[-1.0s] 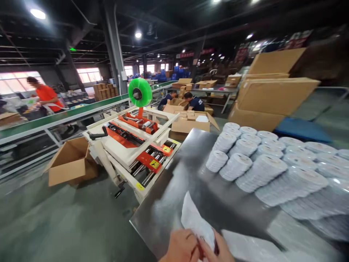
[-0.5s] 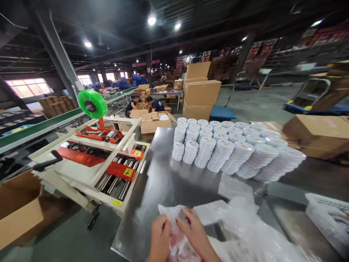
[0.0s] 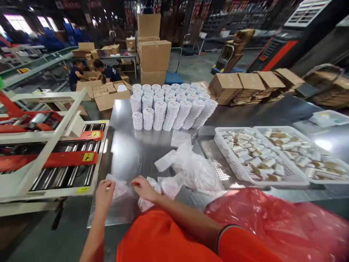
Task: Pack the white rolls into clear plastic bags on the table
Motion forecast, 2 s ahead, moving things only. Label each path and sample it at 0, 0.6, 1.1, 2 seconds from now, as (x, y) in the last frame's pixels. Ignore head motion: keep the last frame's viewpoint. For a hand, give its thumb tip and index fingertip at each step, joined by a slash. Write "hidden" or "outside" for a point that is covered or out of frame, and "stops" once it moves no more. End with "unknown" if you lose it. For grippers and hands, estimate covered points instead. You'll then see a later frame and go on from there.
white rolls in clear bag: (117, 187) (140, 165) (134, 166) (100, 174)
clear plastic bag: (165, 161) (165, 161) (167, 159) (157, 160)
left hand: (115, 183)/(115, 189) (139, 187)/(140, 189) (138, 203)/(140, 184) (149, 187)/(151, 182)
right hand: (138, 186)/(131, 185) (168, 183)/(169, 173) (153, 171)/(153, 168) (160, 153)/(160, 158)

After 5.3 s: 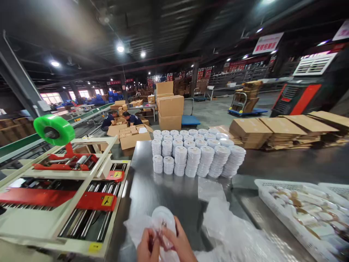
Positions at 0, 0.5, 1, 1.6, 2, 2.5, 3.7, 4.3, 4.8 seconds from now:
clear plastic bag: (164, 247) (157, 237) (151, 227) (164, 226) (163, 221) (163, 218) (166, 237) (181, 223) (184, 232)
small stack of white rolls: (164, 221) outside (160, 247) (170, 236) (173, 231) (174, 228) (167, 239) (181, 225) (185, 232)
right hand: (164, 224)/(165, 214) (164, 258)/(151, 245) (158, 258)/(162, 242) (170, 247)/(170, 226) (169, 243)/(172, 225) (177, 243)/(178, 212) (174, 225)/(177, 235) (189, 209)/(190, 213) (180, 212)/(181, 215)

